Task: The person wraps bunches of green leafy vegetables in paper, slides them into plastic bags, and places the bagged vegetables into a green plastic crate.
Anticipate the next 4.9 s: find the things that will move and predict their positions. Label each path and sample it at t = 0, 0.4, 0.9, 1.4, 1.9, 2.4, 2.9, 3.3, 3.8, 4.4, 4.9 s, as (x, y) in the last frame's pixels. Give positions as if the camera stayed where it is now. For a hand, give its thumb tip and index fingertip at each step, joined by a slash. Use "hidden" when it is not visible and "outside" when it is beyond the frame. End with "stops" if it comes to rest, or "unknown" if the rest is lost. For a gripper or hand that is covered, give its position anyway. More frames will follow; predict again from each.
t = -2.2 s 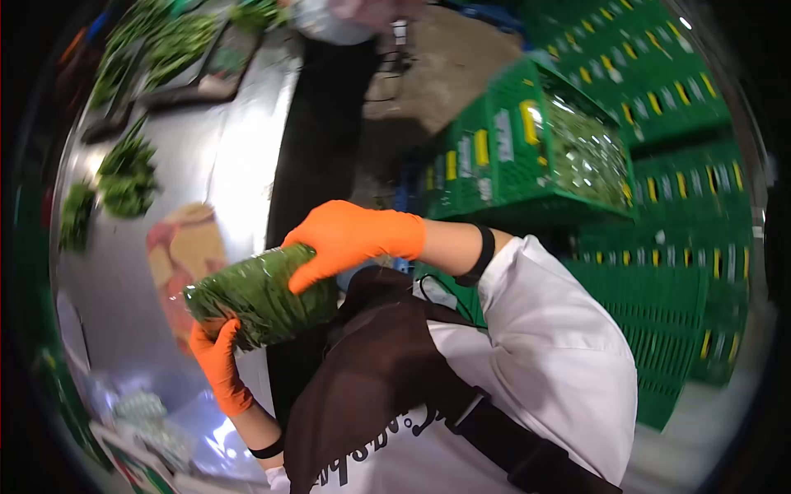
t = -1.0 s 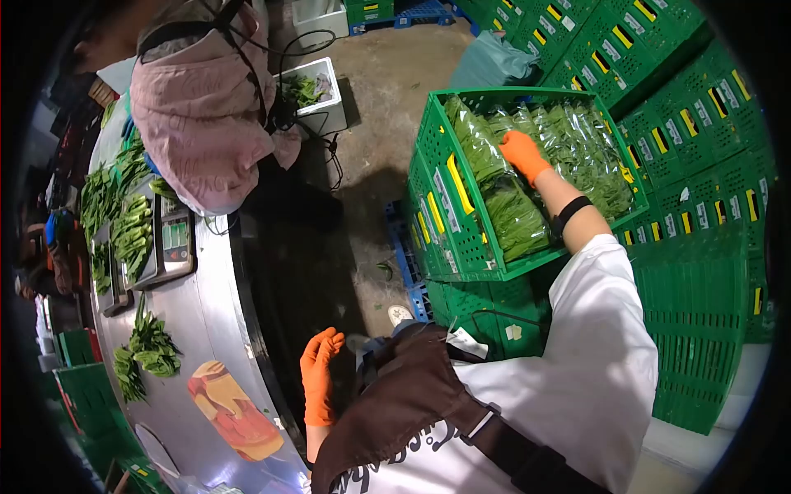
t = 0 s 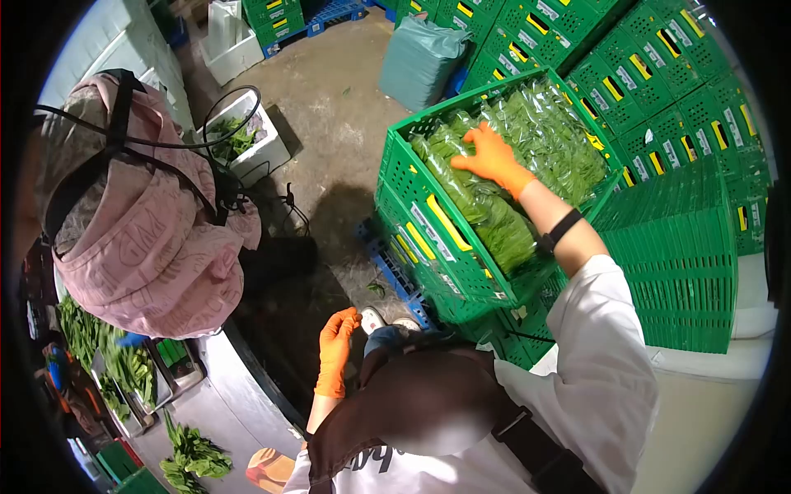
printed wrapping paper sheet: (271, 472) (271, 472) (271, 472) (271, 472) (271, 472) (271, 472) (295, 485) (301, 490) (271, 492) stops
bunch of leafy greens: (199, 452) (199, 452) (199, 452) (199, 452) (199, 452) (199, 452) (199, 452) (199, 452) (199, 452) (242, 487) (306, 486)
left hand: (349, 316)/(353, 309) (351, 313)/(355, 306) (360, 307)/(364, 302) (316, 329)/(321, 323) (334, 324)/(338, 318) (355, 373)/(350, 364) (324, 488)/outside outside (212, 493)/(223, 489) outside outside
right hand: (463, 159)/(469, 140) (439, 169)/(415, 188) (428, 169)/(416, 179) (421, 197)/(412, 199) (487, 213)/(489, 220) (469, 234)/(475, 229) (313, 482)/(298, 482) (296, 481)/(284, 481) (163, 446)/(160, 432) outside/(215, 491) outside/(266, 492)

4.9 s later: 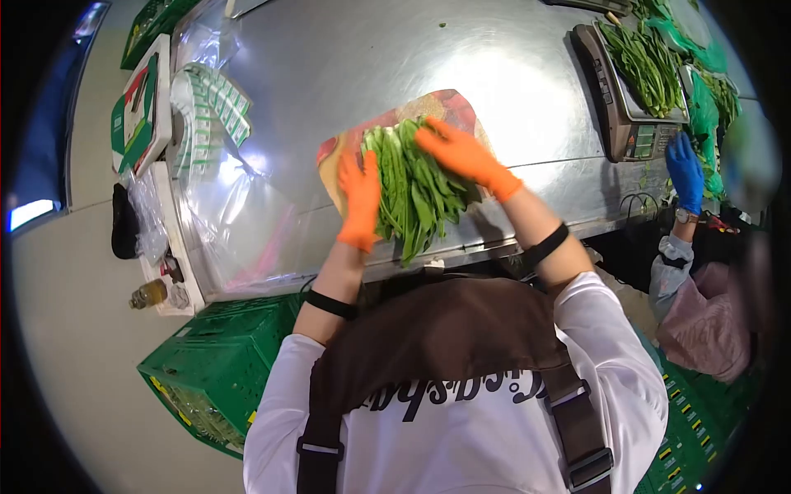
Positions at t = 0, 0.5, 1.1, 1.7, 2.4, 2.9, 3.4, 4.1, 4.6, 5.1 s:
printed wrapping paper sheet: (402, 154) (398, 164) (380, 208) (364, 213) (289, 291) (302, 249) (310, 235) (372, 219) (351, 238) (394, 262)
bunch of leafy greens: (415, 183) (417, 176) (411, 201) (386, 190) (308, 258) (321, 226) (350, 203) (398, 209) (367, 204) (389, 232)
clear plastic bag: hidden hidden hidden (228, 236) (232, 233) (228, 251) (256, 212) (354, 212) (344, 255) (382, 291)
left hand: (372, 156)/(342, 146) (345, 174)/(324, 170) (380, 197)/(373, 188) (291, 230)/(293, 222) (264, 236)/(266, 235) (262, 229)/(261, 229) (310, 233)/(294, 218) (334, 233)/(364, 229) (282, 234)/(316, 257) (327, 254)/(350, 284)
right hand: (424, 139)/(435, 118) (460, 118)/(467, 115) (382, 198)/(361, 148) (385, 214)/(353, 173) (309, 276)/(269, 264) (320, 240)/(289, 228) (330, 217)/(317, 175) (426, 217)/(430, 206) (398, 157)/(417, 182) (418, 202)/(426, 186)

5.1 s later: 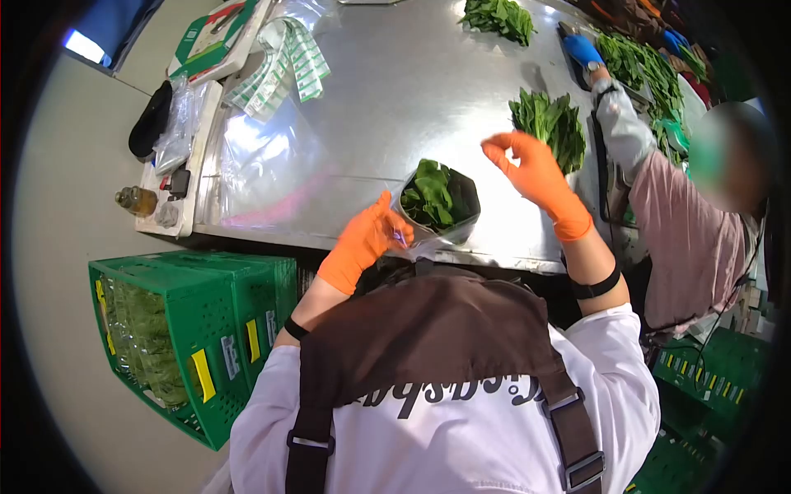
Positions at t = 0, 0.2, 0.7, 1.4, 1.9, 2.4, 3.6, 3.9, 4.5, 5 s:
printed wrapping paper sheet: (445, 204) (436, 211) (431, 202) (432, 204) (428, 200) (431, 202) (469, 150) (447, 175) (477, 122) (397, 163)
bunch of leafy greens: (433, 196) (429, 199) (428, 187) (426, 186) (425, 187) (427, 188) (463, 126) (443, 153) (450, 207) (389, 244)
clear plastic bag: (439, 212) (431, 222) (431, 215) (432, 216) (431, 213) (431, 213) (456, 147) (443, 170) (447, 215) (390, 250)
left hand: (384, 185)/(392, 220) (384, 187)/(393, 221) (383, 184)/(394, 215) (380, 186)/(402, 211) (380, 186)/(397, 217) (384, 185)/(392, 218) (397, 133)/(414, 181) (401, 158)/(411, 192) (392, 174)/(399, 214) (344, 212)/(331, 268)
right hand: (486, 155)/(489, 153) (444, 196)/(443, 195) (441, 203)/(437, 182) (441, 204)/(436, 191) (437, 192)/(437, 183) (440, 183)/(437, 172) (498, 183)/(498, 173) (466, 191)/(465, 183) (549, 71)/(558, 50) (427, 233)/(426, 225)

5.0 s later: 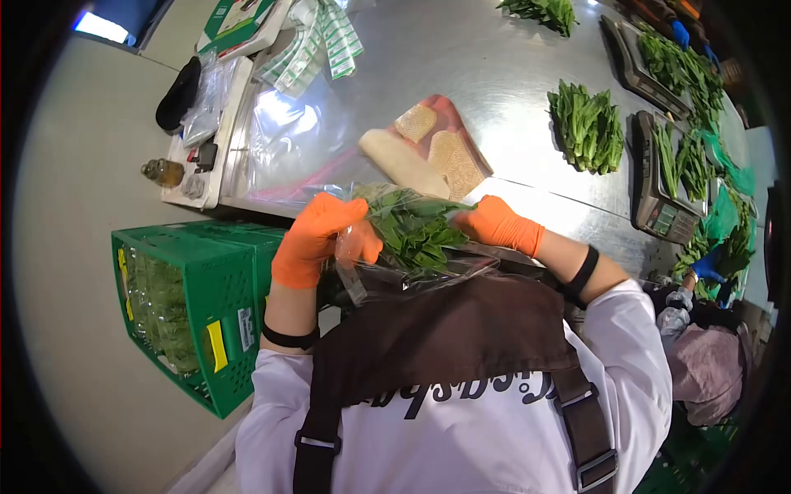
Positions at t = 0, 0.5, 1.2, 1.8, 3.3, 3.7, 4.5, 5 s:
bunch of leafy greens: (412, 231) (434, 195) (442, 200) (441, 212) stops
clear plastic bag: (412, 238) (435, 204) (446, 217) (443, 229) (444, 231) (444, 231) (444, 231) (444, 225)
thin adhesive backing strip: hidden hidden (458, 278) (445, 293) (498, 304) (515, 312) hidden hidden
left hand: (364, 199)/(346, 254) (398, 246)/(400, 266) (407, 260)/(408, 266) (398, 271)/(400, 277) (386, 272)/(391, 267) (388, 271)/(385, 250) (393, 264)/(392, 240) (403, 273)/(406, 264)
right hand: (453, 222)/(453, 213) (471, 172)/(472, 153) (512, 260)/(515, 253) (497, 282)/(498, 282) (501, 324)/(491, 322) (531, 312)/(540, 294) (509, 301)/(513, 290) (538, 285)/(542, 267)

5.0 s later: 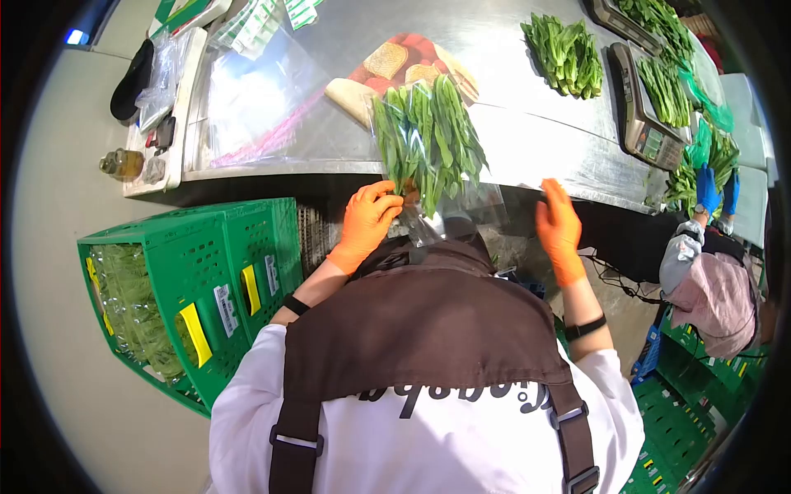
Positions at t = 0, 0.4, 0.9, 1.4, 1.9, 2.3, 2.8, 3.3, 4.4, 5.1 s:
bunch of leafy greens: (428, 140) (427, 86) (425, 97) (432, 96) (432, 95) (440, 76) (432, 63) (447, 159) (456, 114) (467, 118)
clear plastic bag: (433, 153) (427, 89) (425, 94) (432, 92) (432, 95) (440, 75) (432, 52) (447, 159) (456, 114) (466, 118)
left hand: (396, 210)/(398, 198) (354, 103)/(351, 97) (352, 65)/(356, 61) (364, 49)/(379, 61) (381, 59)/(388, 58) (369, 61)/(376, 56) (368, 18)/(378, 22) (402, 165)/(405, 178) (392, 67)/(429, 89) (439, 113)/(436, 96)
right hand: (544, 207)/(546, 185) (514, 79)/(511, 79) (497, 61)/(491, 63) (504, 59)/(497, 65) (502, 76)/(500, 75) (525, 61)/(524, 59) (509, 16)/(502, 25) (497, 161)/(497, 181) (504, 113)/(503, 107) (553, 145)/(546, 155)

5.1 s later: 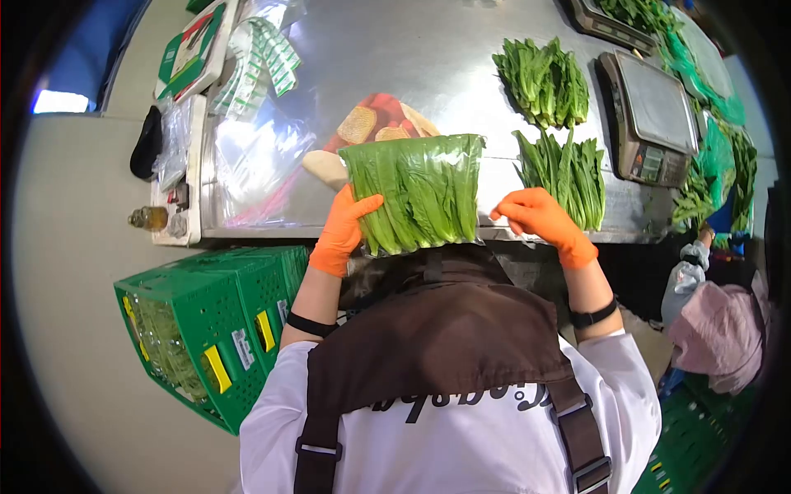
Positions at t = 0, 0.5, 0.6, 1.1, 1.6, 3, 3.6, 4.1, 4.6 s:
printed wrapping paper sheet: (371, 138) (371, 138) (371, 138) (371, 138) (371, 138) (371, 138) (371, 138) (382, 151) (439, 141)
bunch of leafy greens: (415, 191) (467, 287) (485, 337) outside (551, 477) (548, 479) hidden hidden hidden
clear plastic bag: (415, 191) (467, 287) (485, 337) outside (551, 477) (548, 479) hidden hidden hidden
thin adhesive backing strip: hidden hidden hidden hidden hidden hidden (556, 242) (547, 262) hidden
left hand: (382, 197)/(384, 175) (441, 272)/(461, 250) (464, 312)/(488, 294) (542, 406)/(551, 396) (535, 374)/(539, 360) (496, 308)/(500, 301) (444, 208)/(447, 202) (416, 182)/(402, 146) (403, 187)/(394, 161)
right hand: (501, 211)/(497, 220) (516, 346)/(560, 311) (490, 373)/(531, 337) outside (545, 480)/(542, 487) (559, 472)/(557, 475) (574, 269)/(573, 253) (566, 291)/(565, 289) (596, 325)/(600, 318)

